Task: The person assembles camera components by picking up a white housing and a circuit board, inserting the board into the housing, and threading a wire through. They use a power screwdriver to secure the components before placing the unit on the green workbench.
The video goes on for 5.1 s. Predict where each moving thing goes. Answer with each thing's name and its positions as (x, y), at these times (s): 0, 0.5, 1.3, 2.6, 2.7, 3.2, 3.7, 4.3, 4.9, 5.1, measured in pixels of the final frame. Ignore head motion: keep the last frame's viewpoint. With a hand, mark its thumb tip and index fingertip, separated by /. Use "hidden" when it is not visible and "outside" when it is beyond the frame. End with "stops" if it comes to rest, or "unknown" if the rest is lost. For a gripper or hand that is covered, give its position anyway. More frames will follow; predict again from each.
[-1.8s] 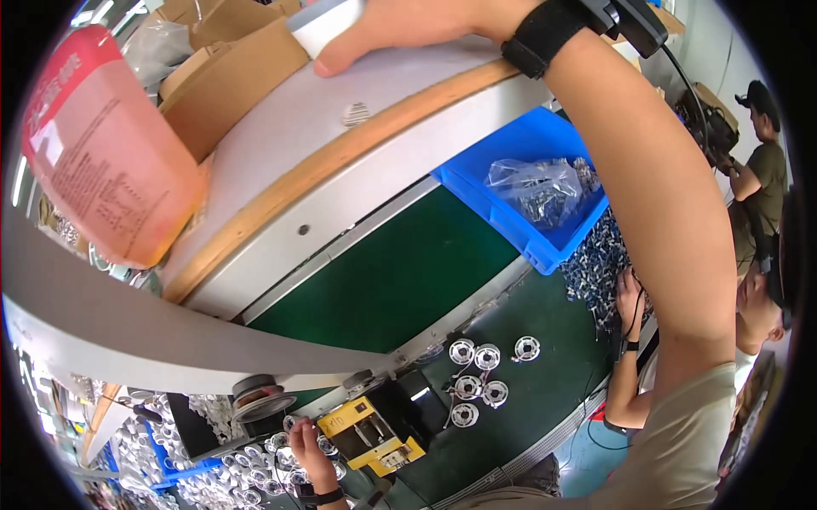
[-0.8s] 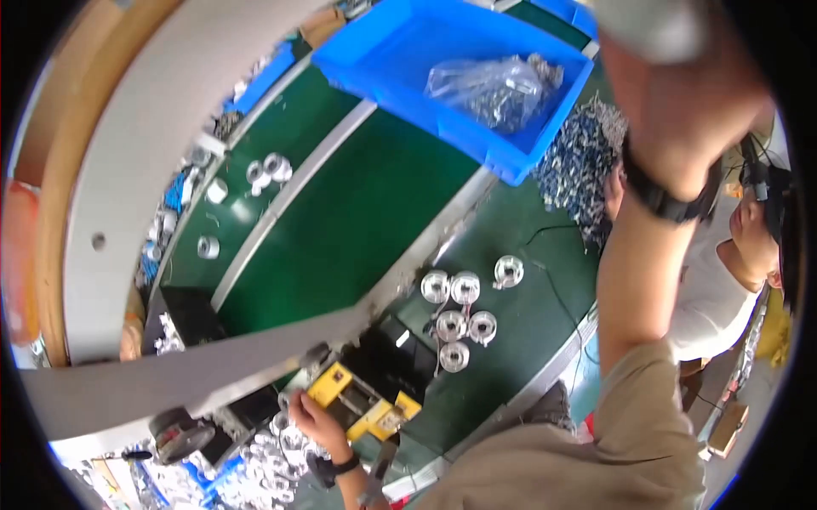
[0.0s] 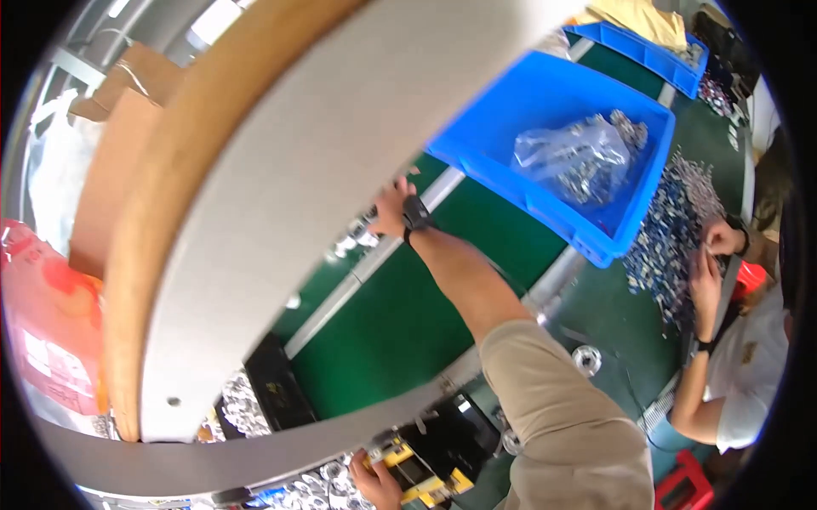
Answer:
left hand: (377, 460)/(365, 451) (382, 459)/(371, 452) (386, 463)/(378, 455) (390, 441)/(379, 436) (391, 440)/(381, 435) (392, 445)/(380, 440) (388, 448)/(377, 441) (386, 456)/(376, 451) (385, 453)/(370, 446) (391, 449)/(376, 441)
right hand: (376, 230)/(376, 198) (373, 227)/(366, 202) (365, 277)/(359, 248) outside outside outside unknown

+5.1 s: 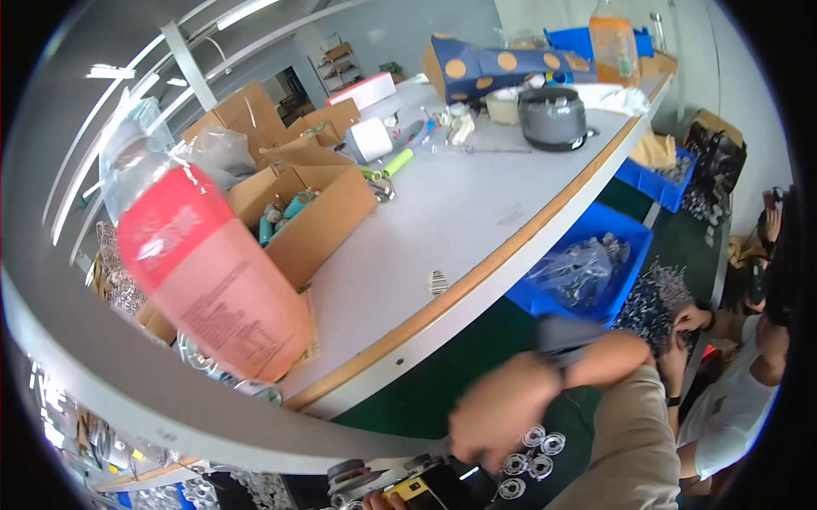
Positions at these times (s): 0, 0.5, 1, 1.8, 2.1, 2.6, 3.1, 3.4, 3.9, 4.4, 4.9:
white camera unit: (369, 140) (473, 231) (642, 429) hidden hidden hidden hidden hidden hidden hidden hidden
round white camera housing: (512, 488) (512, 488) (512, 488) (512, 488) (512, 488) (512, 488) (511, 482) (492, 507) outside stops
left hand: (392, 498)/(376, 493) (396, 491)/(385, 487) (396, 491)/(383, 485) outside/(366, 508) (385, 498)/(374, 494) outside outside outside outside outside outside
right hand: (482, 454)/(473, 440) (373, 158)/(342, 154) (648, 427)/(637, 379) (345, 337)/(347, 328) (378, 353)/(380, 351) unknown

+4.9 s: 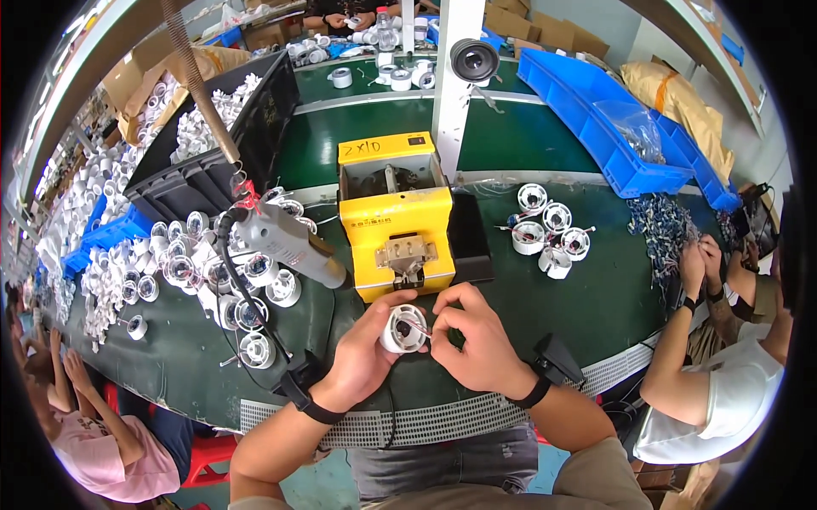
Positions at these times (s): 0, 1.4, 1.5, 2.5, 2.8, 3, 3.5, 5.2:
round white camera housing: (405, 329) (414, 336) (417, 336) (327, 343) (296, 343) (282, 414) hidden (389, 328)
gray power screwdriver: (288, 242) (288, 242) (288, 242) (445, 205) (499, 205) (504, 208) (457, 190) (504, 213)
left hand: (378, 302)/(412, 295) (408, 334)/(417, 283) (411, 335)/(417, 282) (454, 503)/(475, 477) (292, 337)/(316, 291) (289, 416)/(282, 364) unknown
right hand: (439, 334)/(445, 336) (423, 333)/(428, 312) (422, 334)/(426, 312) (443, 258)/(469, 168) (516, 236)/(506, 157) (523, 240)/(493, 168) (468, 206)/(445, 172) (437, 221)/(436, 197)

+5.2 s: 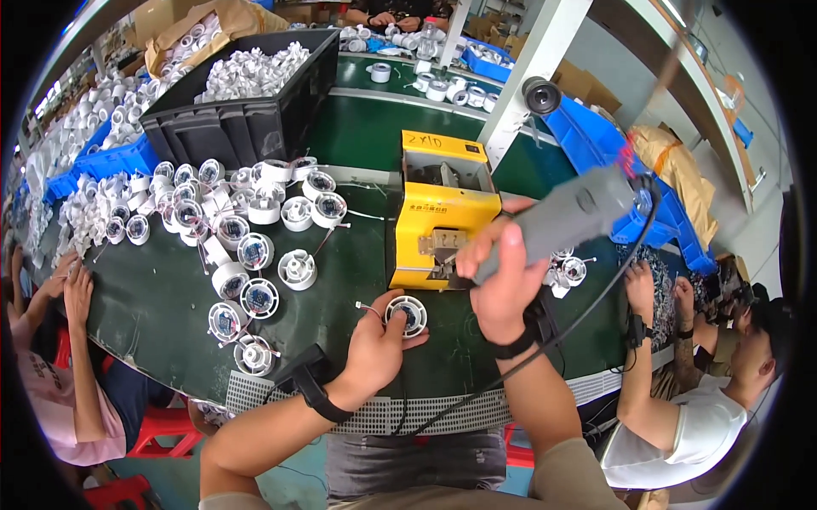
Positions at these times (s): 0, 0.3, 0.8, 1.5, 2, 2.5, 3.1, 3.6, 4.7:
round white camera housing: (405, 316) (407, 317) (408, 317) (357, 304) (259, 259) stops
round white camera housing: (557, 281) (557, 281) (557, 281) (557, 281) (525, 313) (411, 332) (415, 343) (413, 320) (429, 323)
gray power screwdriver: (555, 223) (539, 261) (531, 267) (463, 253) (343, 208) stops
left hand: (402, 312)/(404, 295) (404, 313)/(408, 297) (405, 313)/(410, 298) (348, 296)/(339, 270) (424, 348)/(424, 329) (406, 287)/(428, 307) (413, 303)/(426, 319) (391, 280)/(426, 302) (422, 309)/(443, 287)
right hand: (505, 217)/(498, 199) (489, 273)/(480, 241) (482, 280)/(472, 246) (497, 311)/(484, 239) (514, 331)/(533, 321) (447, 322)/(435, 312) (445, 326)/(431, 317) (448, 337)/(453, 334) (437, 331)/(444, 317)

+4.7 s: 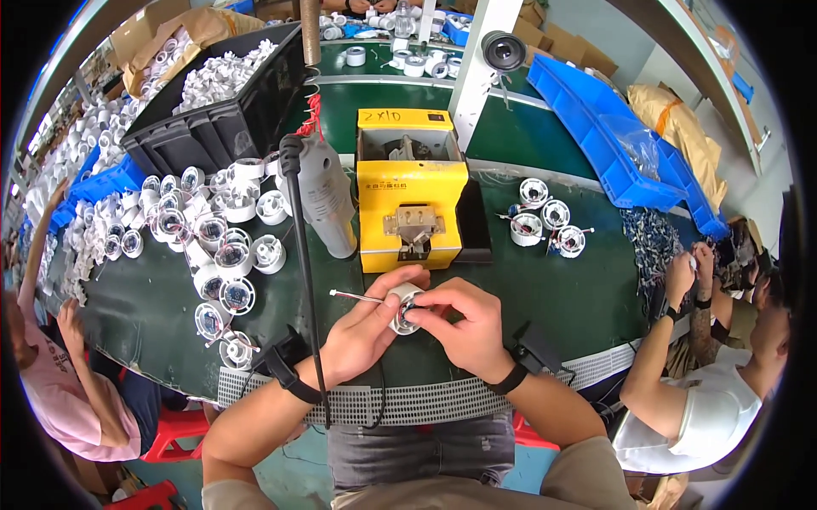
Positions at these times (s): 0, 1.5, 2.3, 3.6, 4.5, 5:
round white camera housing: (405, 309) (396, 301) (397, 299) (254, 229) (268, 241) (268, 241)
round white camera housing: (569, 241) (569, 241) (569, 241) (569, 241) (510, 280) (426, 314)
gray power screwdriver: (320, 194) (497, 157) (443, 234) (435, 227) (324, 185) (324, 185)
left hand: (394, 294)/(419, 268) (391, 297)/(396, 279) (391, 293)/(400, 279) (253, 231)/(253, 206) (455, 344)/(452, 292) (424, 333)/(433, 289)
right hand: (415, 316)/(421, 301) (467, 167)/(478, 145) (427, 255)/(435, 212) (428, 271)/(454, 218) (491, 296)/(511, 252) (480, 205)/(482, 187)

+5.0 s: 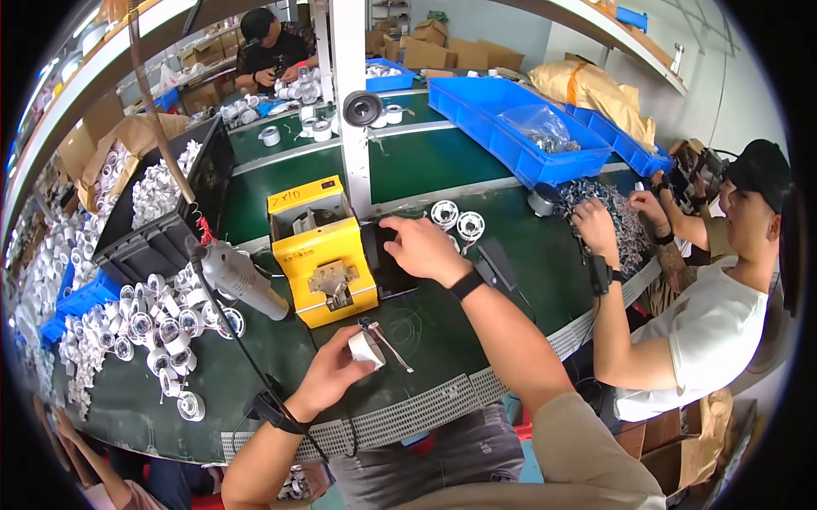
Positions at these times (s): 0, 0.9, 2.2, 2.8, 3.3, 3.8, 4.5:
round white camera housing: (366, 349) (334, 347) (334, 338) (343, 337) stops
gray power screwdriver: (240, 279) (240, 279) (240, 279) (240, 279) (334, 228) (364, 213) (375, 262)
left hand: (370, 366)/(369, 327) (317, 323)/(347, 333) (323, 332)/(336, 300) (351, 336)/(353, 306) (346, 334)/(356, 320) stops
right hand: (388, 244)/(387, 227) (364, 346)/(363, 342) (354, 341)/(345, 327) (355, 320)/(354, 306) (304, 258)/(337, 191) (329, 233)/(347, 197) (331, 288)/(346, 248)

